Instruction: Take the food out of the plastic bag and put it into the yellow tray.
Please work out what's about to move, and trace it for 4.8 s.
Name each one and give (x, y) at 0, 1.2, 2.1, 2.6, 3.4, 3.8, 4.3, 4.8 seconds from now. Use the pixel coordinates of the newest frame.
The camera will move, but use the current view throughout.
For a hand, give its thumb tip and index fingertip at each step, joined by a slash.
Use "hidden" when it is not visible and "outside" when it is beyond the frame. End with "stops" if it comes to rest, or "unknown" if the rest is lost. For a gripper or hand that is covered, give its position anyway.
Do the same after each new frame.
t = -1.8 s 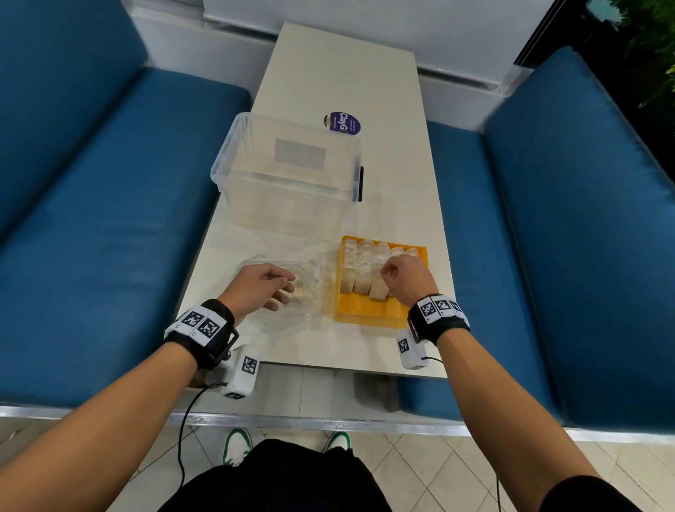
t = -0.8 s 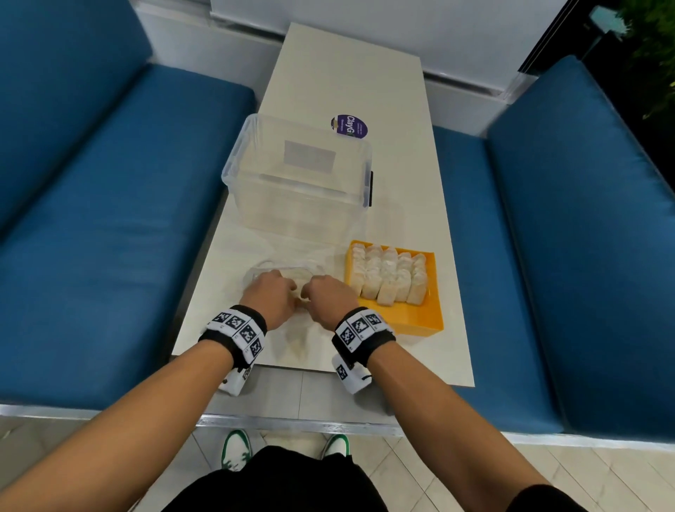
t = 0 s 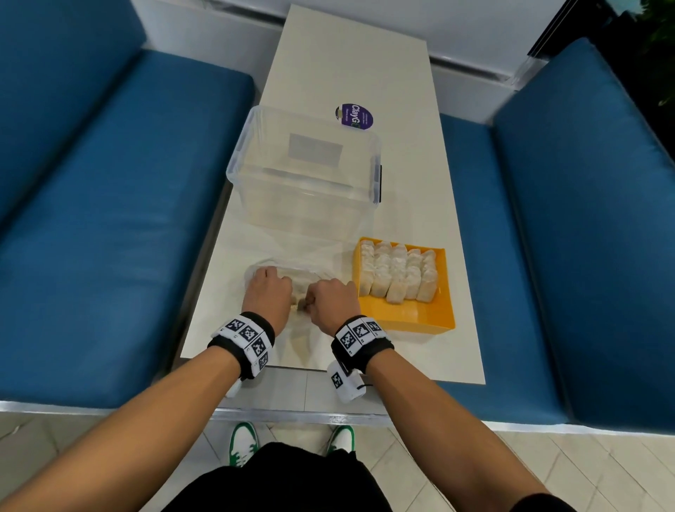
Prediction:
clear plastic bag: (293, 289) (287, 277) (282, 301) stops
left hand: (274, 295)/(281, 288) (251, 270)/(273, 269) (254, 285)/(253, 291) (256, 286)/(241, 286) (254, 292)/(248, 300) (258, 288)/(254, 294) (269, 306)/(242, 323) (255, 308)/(254, 301)
right hand: (315, 301)/(310, 301) (304, 287)/(291, 277) (270, 315)/(266, 287) (278, 306)/(278, 298) (292, 301)/(282, 289) (278, 323)/(273, 311) (297, 310)/(290, 307) (300, 314)/(284, 299)

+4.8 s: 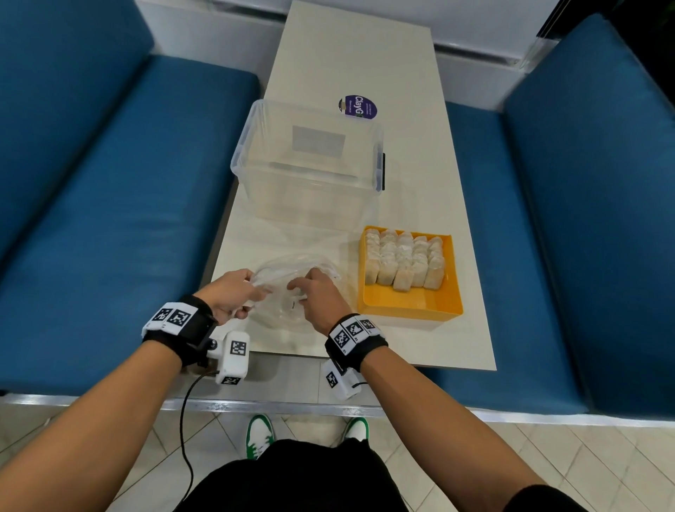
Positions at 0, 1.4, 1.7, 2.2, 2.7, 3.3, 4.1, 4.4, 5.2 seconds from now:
clear plastic bag: (288, 287) (286, 269) stops
small beige food sachet: hidden (321, 245) (311, 267) (324, 265) (328, 258) (326, 259) (369, 262) (413, 257) (423, 282)
left hand: (263, 298)/(261, 290) (282, 237)/(288, 247) (318, 235)/(332, 254) (317, 264)/(329, 262) (310, 267)/(317, 258) (332, 273)/(327, 268) (359, 266)/(351, 265) (353, 262)/(348, 265) (335, 263)/(332, 265)
right hand: (307, 303)/(291, 289) (319, 248)/(325, 241) (308, 271)/(315, 263) (312, 275)/(316, 240) (328, 251)/(326, 231) (337, 248)/(332, 234) (366, 242)/(364, 239) (412, 248)/(412, 248) (424, 268)/(420, 270)

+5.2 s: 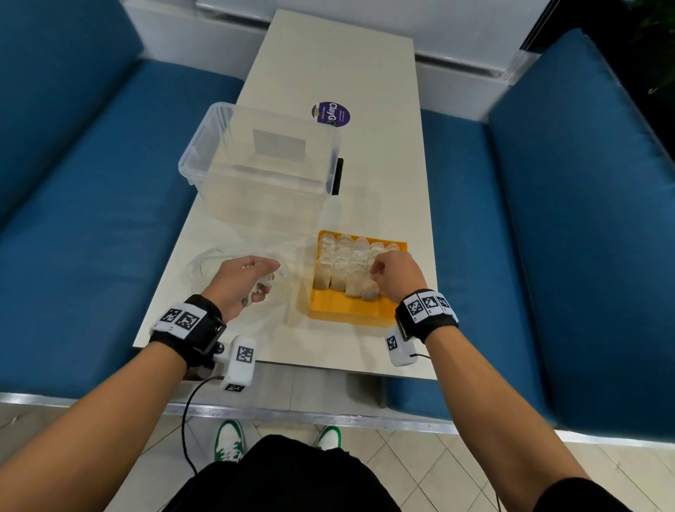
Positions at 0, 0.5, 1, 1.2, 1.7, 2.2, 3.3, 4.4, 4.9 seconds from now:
small beige food sachet: hidden (276, 273) (286, 263) (288, 266) (286, 261) (367, 278) (387, 290) stops
left hand: (277, 265)/(276, 268) (282, 274)/(285, 268) (292, 264)/(286, 259) (291, 270)/(290, 264) (296, 266)/(290, 274) (288, 272)/(285, 277) (276, 279)/(280, 276) (273, 265)/(286, 269) (285, 270)/(286, 279)
right hand: (376, 274)/(371, 275) (362, 255)/(355, 253) (300, 269)/(299, 260) (304, 259)/(294, 255) (303, 254)/(304, 252) (373, 269)/(375, 270) (397, 275)/(395, 272) (293, 263)/(291, 265) (295, 242)/(292, 241)

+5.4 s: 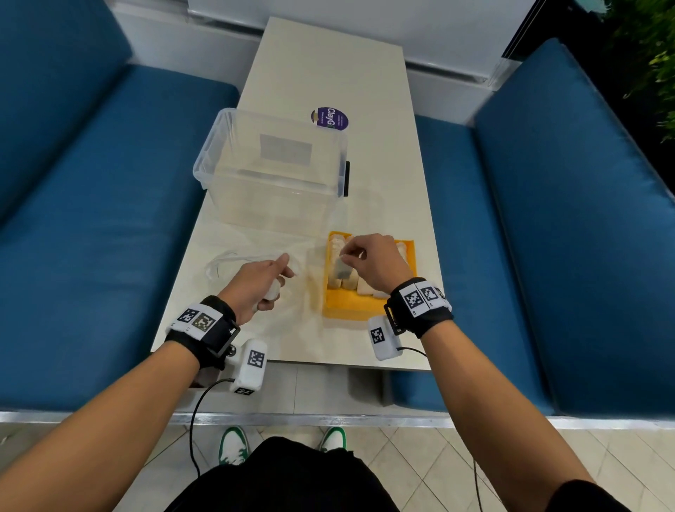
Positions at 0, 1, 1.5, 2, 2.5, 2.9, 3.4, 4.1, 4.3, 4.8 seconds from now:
small beige food sachet: (342, 267) (335, 282) stops
small beige food sachet: hidden hidden (282, 273) (298, 261) (351, 263) (350, 288) (350, 286) hidden hidden hidden
small beige food sachet: hidden hidden hidden hidden hidden hidden hidden (288, 277) (296, 270) (306, 263)
left hand: (286, 254)/(289, 275) (282, 257)/(279, 277) (279, 238)/(285, 263) (299, 264)/(299, 274) (294, 268)/(295, 277) (288, 269)/(289, 275) (285, 266)/(287, 275) (292, 264)/(285, 268) (288, 265)/(293, 268) (307, 273)/(304, 275)
right hand: (345, 255)/(343, 256) (336, 271)/(338, 266) (279, 273)/(292, 274) (310, 248)/(306, 248) (351, 257)/(351, 256) (355, 282)/(353, 280) (358, 273)/(354, 271) (287, 268)/(298, 267) (304, 258)/(303, 259) (314, 251)/(315, 247)

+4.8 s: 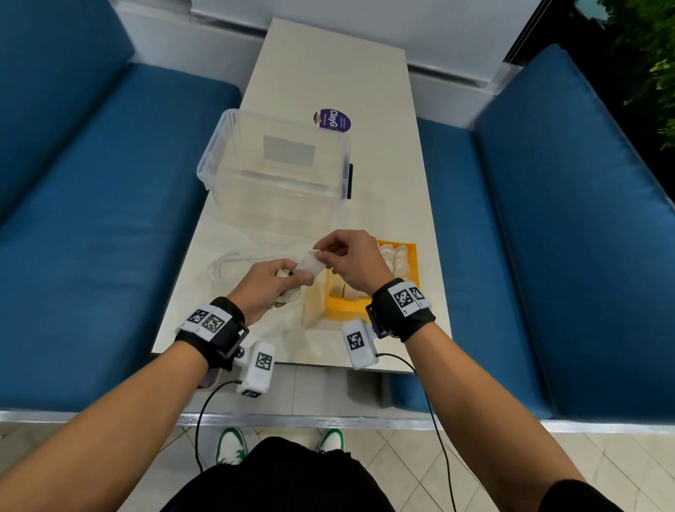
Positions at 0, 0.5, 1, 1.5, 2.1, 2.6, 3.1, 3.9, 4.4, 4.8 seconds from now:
small beige food sachet: (310, 265) (374, 285) (370, 291) stops
small beige food sachet: hidden hidden hidden hidden (303, 284) (315, 271) (371, 268) (386, 294) stops
left hand: (310, 275)/(307, 278) (296, 269)/(300, 283) (286, 270)/(291, 281) (279, 288)/(290, 275) (300, 271)/(303, 260) (317, 285)/(316, 287) (316, 283)/(318, 283) (298, 282)/(303, 282) (288, 293)/(300, 279) (313, 288)/(313, 272)
right hand: (317, 253)/(318, 249) (373, 284)/(370, 284) (372, 280)/(369, 279) (374, 272)/(370, 269) (312, 278)/(317, 274) (325, 262)/(328, 260) (368, 266)/(374, 264) (390, 284)/(387, 284) (390, 280)/(387, 274) (332, 261)/(337, 267)

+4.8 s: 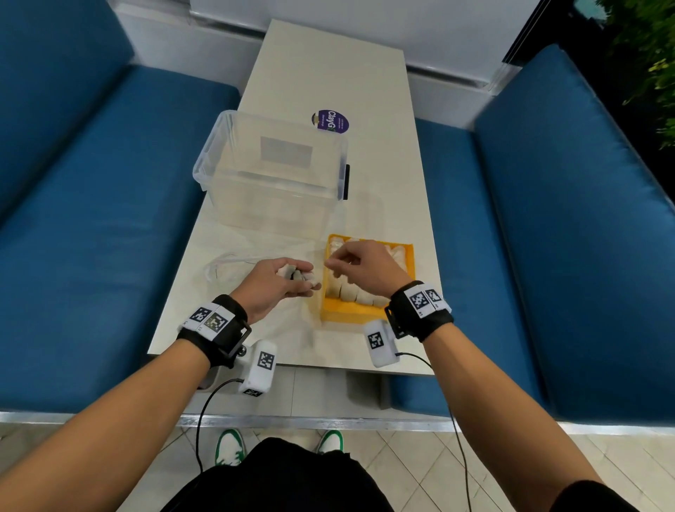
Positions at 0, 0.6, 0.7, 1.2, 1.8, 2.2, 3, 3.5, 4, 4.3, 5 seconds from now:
small beige food sachet: (302, 278) (311, 269) (311, 269) (326, 264) (399, 304) (399, 297) (400, 297) (399, 297) (398, 298) (398, 298) hidden
small beige food sachet: hidden hidden hidden hidden hidden (287, 278) (289, 279) (291, 281) (289, 282) (289, 282) (306, 274)
left hand: (309, 289)/(309, 272) (306, 271)/(303, 272) (309, 270)/(306, 276) (316, 272)/(312, 278) (281, 286)/(302, 275) (279, 285)/(298, 274) (285, 289)/(296, 273) (296, 286)/(297, 277) (293, 287)/(295, 278) (294, 284)/(293, 276) (309, 273)/(304, 273)
right hand: (328, 262)/(333, 268) (318, 253)/(317, 254) (316, 250)/(313, 250) (337, 248)/(333, 247) (404, 297)/(398, 298) (406, 281)/(397, 286) (409, 278)/(398, 283) (411, 275)/(403, 277) (404, 280)/(403, 282) (406, 276)/(403, 276) (319, 262)/(321, 265)

